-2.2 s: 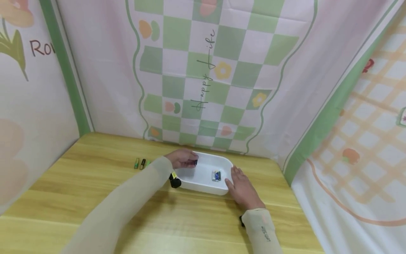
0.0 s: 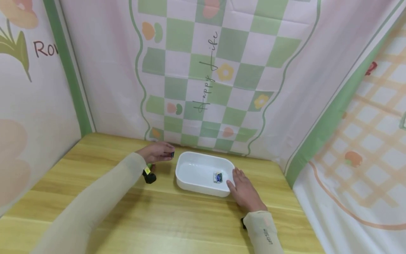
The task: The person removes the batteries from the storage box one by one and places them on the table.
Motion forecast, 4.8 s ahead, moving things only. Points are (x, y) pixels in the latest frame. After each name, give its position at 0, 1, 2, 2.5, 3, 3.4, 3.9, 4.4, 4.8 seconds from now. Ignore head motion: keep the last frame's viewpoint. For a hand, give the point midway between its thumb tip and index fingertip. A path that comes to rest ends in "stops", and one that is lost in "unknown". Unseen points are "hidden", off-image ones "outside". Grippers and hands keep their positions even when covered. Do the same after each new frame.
dark blue and black battery: (173, 155) (151, 158) (144, 157) (139, 158) (136, 160) stops
left hand: (183, 150) (161, 153) (155, 153) (149, 153) (146, 155) (144, 156) (144, 157) stops

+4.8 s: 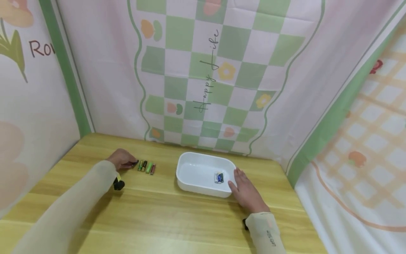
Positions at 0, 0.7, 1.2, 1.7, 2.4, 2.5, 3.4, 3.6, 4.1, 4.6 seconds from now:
left hand: (144, 161) (145, 163) (144, 158) (156, 149) (171, 146) (173, 146) (188, 149) (192, 151) (199, 155) (206, 159)

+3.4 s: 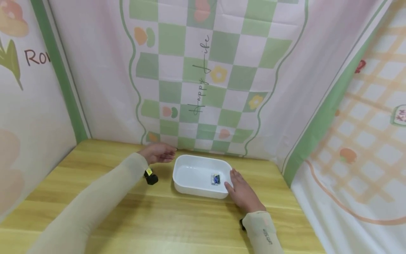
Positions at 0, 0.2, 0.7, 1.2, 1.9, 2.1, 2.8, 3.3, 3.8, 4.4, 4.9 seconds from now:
left hand: (184, 151) (188, 153) (195, 156) (202, 160) (209, 167) (209, 169) (213, 172) (218, 173) (220, 174) (220, 176) (222, 179)

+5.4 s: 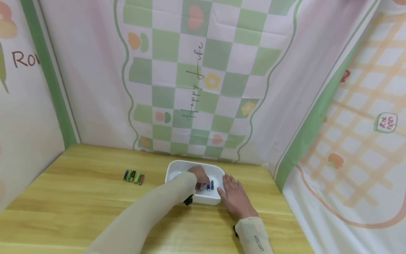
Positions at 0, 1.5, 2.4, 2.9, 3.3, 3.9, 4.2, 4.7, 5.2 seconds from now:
white battery: (204, 186) (205, 180) (199, 175) (194, 174) (186, 170) (176, 168) (172, 168) (163, 167) (152, 169)
left hand: (214, 184) (216, 178) (210, 173) (204, 171) (196, 167) (186, 165) (182, 164) (173, 165) (162, 166)

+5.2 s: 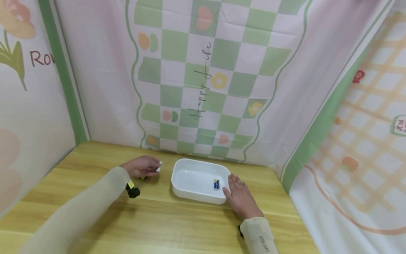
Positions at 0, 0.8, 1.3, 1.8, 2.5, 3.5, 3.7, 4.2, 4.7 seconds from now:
white battery: (159, 167) (147, 169) (136, 169) (131, 169) (129, 171) (130, 170) (130, 171) (130, 171) hidden
left hand: (169, 165) (157, 166) (146, 165) (140, 165) (139, 169) (137, 169) (137, 167) (149, 158) (163, 155)

